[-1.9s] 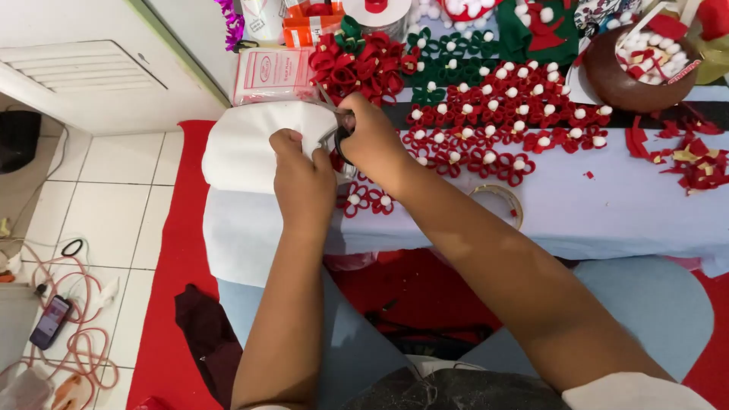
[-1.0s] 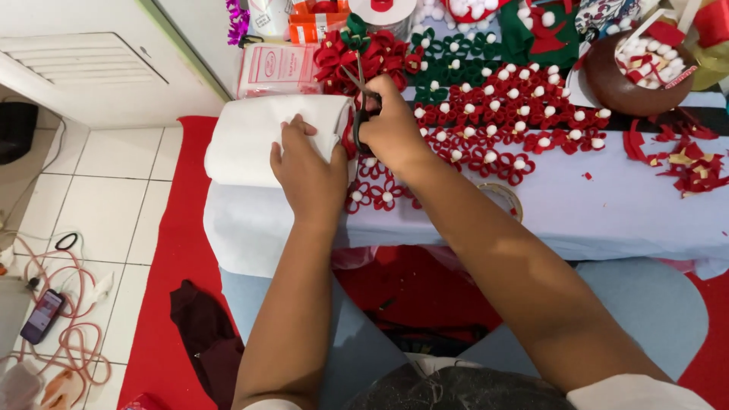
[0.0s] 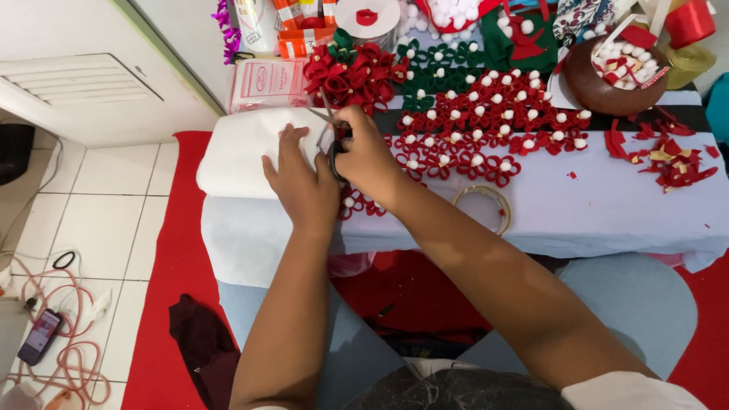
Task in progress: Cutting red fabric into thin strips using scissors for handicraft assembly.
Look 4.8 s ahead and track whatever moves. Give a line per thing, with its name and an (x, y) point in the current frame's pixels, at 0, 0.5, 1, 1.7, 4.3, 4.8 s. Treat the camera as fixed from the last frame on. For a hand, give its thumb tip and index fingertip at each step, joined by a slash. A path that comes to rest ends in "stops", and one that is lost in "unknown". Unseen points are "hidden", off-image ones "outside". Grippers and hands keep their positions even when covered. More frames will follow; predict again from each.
left hand: (316, 156)/(309, 132) (326, 165)/(319, 123) (324, 166)/(321, 127) (314, 158)/(315, 124) (331, 155)/(315, 122) (348, 152)/(318, 123)
right hand: (328, 146)/(332, 115) (335, 150)/(326, 116) (341, 153)/(330, 118) (335, 154)/(332, 119) unknown

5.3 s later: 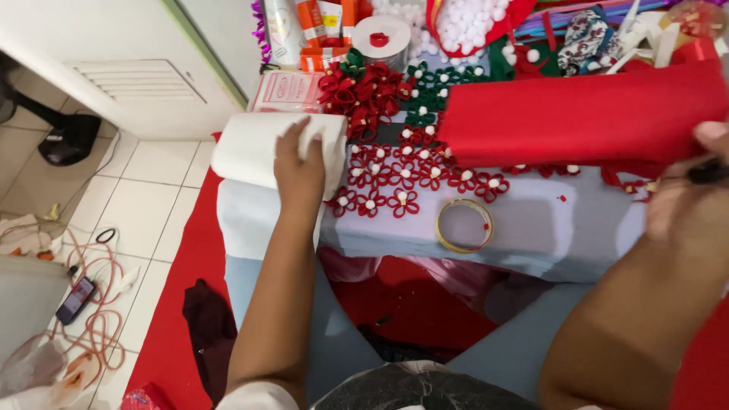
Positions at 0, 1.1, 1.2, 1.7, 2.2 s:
black-handled scissors: (709, 171) (524, 185) (537, 174) (559, 166) (560, 165)
folded red felt sheet: (581, 118) (454, 178) (459, 168) (453, 164) (460, 184)
left hand: (323, 142)/(314, 124) (414, 189)/(445, 178) (397, 167)/(442, 169) (407, 210)/(418, 181) (406, 231)/(422, 205)
right hand: (707, 139)/(723, 115) (484, 188)/(524, 164) (494, 179)/(535, 158) (520, 162)/(566, 147) (517, 158)/(563, 151)

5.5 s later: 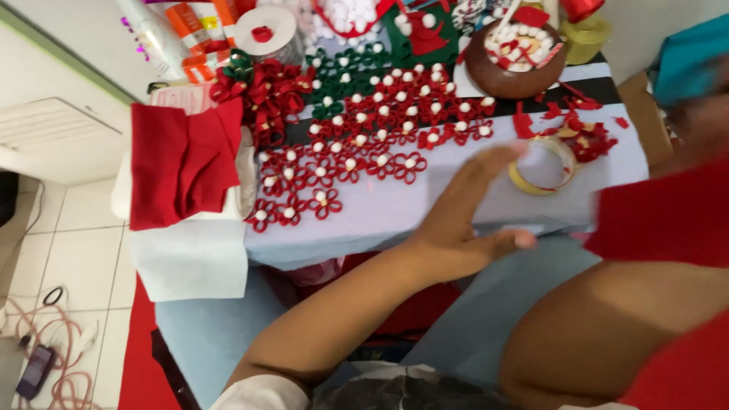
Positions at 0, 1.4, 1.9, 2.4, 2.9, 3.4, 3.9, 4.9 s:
black-handled scissors: hidden (434, 198) (435, 190) (395, 182) stops
small red felt strip: hidden (429, 248) (433, 249) (442, 265) (446, 271) (447, 277) (446, 277) hidden
red felt flower with white pompom: (409, 165) (409, 165) (409, 165) (409, 165) (401, 161) (362, 113) (296, 105) hidden
left hand: (532, 247)/(524, 154) (422, 273)/(425, 267) (428, 266)/(425, 270) (432, 280)/(427, 285) (431, 286)/(427, 290) (429, 292)/(428, 292) (430, 290)/(431, 285) (426, 288)/(430, 282)

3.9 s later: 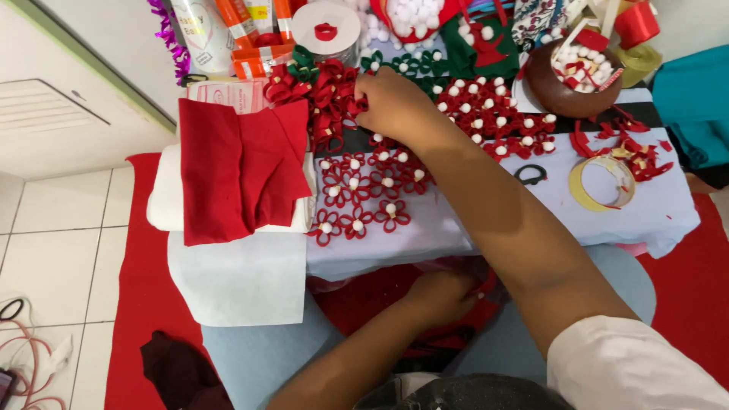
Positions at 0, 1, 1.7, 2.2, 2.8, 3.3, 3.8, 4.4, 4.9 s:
red felt flower with white pompom: (326, 228) (326, 228) (326, 228) (326, 228) (322, 222) (334, 231) (391, 105) (392, 116) (392, 116)
red felt flower with white pompom: (358, 224) (358, 224) hidden hidden hidden hidden (401, 111) (417, 108) (416, 110)
left hand: (474, 299)/(469, 293) (471, 297)/(468, 290) (470, 295)/(473, 287) (443, 291)/(448, 284) (449, 306)/(451, 298) (474, 301)/(475, 293) (474, 295)/(472, 289) stops
right hand: (365, 122)/(363, 101) (382, 160)/(372, 155) (350, 238)/(336, 213) (343, 227)/(329, 213) (337, 214)/(333, 211) (348, 224)/(349, 219) (402, 111)/(397, 105) (427, 102)/(419, 97) (432, 117)/(421, 111)

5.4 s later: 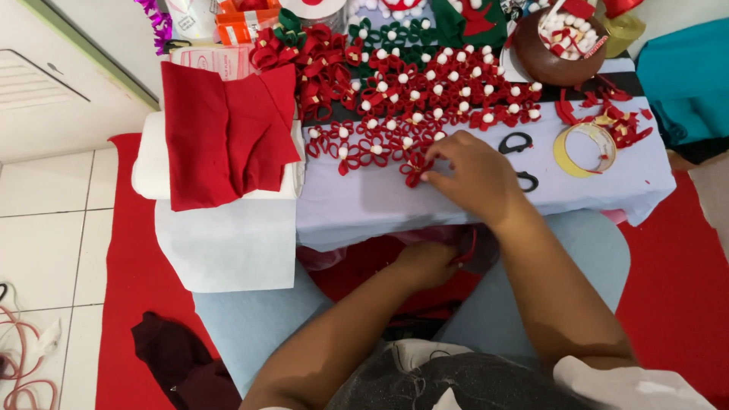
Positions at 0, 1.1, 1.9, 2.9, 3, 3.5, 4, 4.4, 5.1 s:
red felt flower with white pompom: (416, 170) (434, 144) (417, 83) hidden hidden hidden hidden hidden hidden
right hand: (428, 179)/(431, 162) (439, 150)/(438, 131) (419, 107)/(408, 97) (444, 147)/(439, 129) (436, 156)/(435, 135) (431, 152)/(423, 135) (434, 152)/(426, 146) (440, 148)/(433, 142) (502, 63)/(492, 42)

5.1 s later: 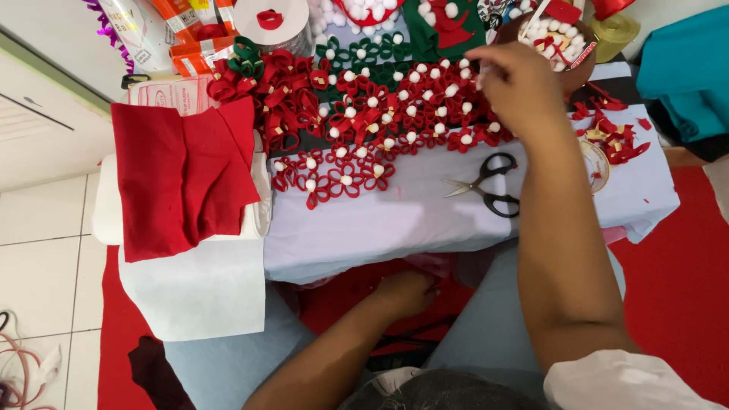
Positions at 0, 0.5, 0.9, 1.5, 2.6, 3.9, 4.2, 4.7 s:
red felt flower with white pompom: (377, 174) (377, 174) (375, 176) (437, 133) hidden hidden hidden hidden
red felt flower with white pompom: (313, 189) (313, 189) (313, 189) (313, 189) (313, 189) (319, 192) (315, 195) (303, 200)
left hand: (433, 293)/(430, 290) (434, 293)/(430, 292) (438, 292)/(435, 288) (438, 300)/(434, 295) (436, 296)/(431, 294) (436, 296)/(447, 290) (432, 298)/(442, 295) (433, 298)/(442, 297)
right hand: (485, 81)/(473, 58) (389, 164)/(378, 155) (384, 178)/(377, 170) (438, 138)/(432, 135) (529, 82)/(506, 60) (322, 211)/(315, 177) (313, 210)/(303, 178) (303, 209)/(290, 189)

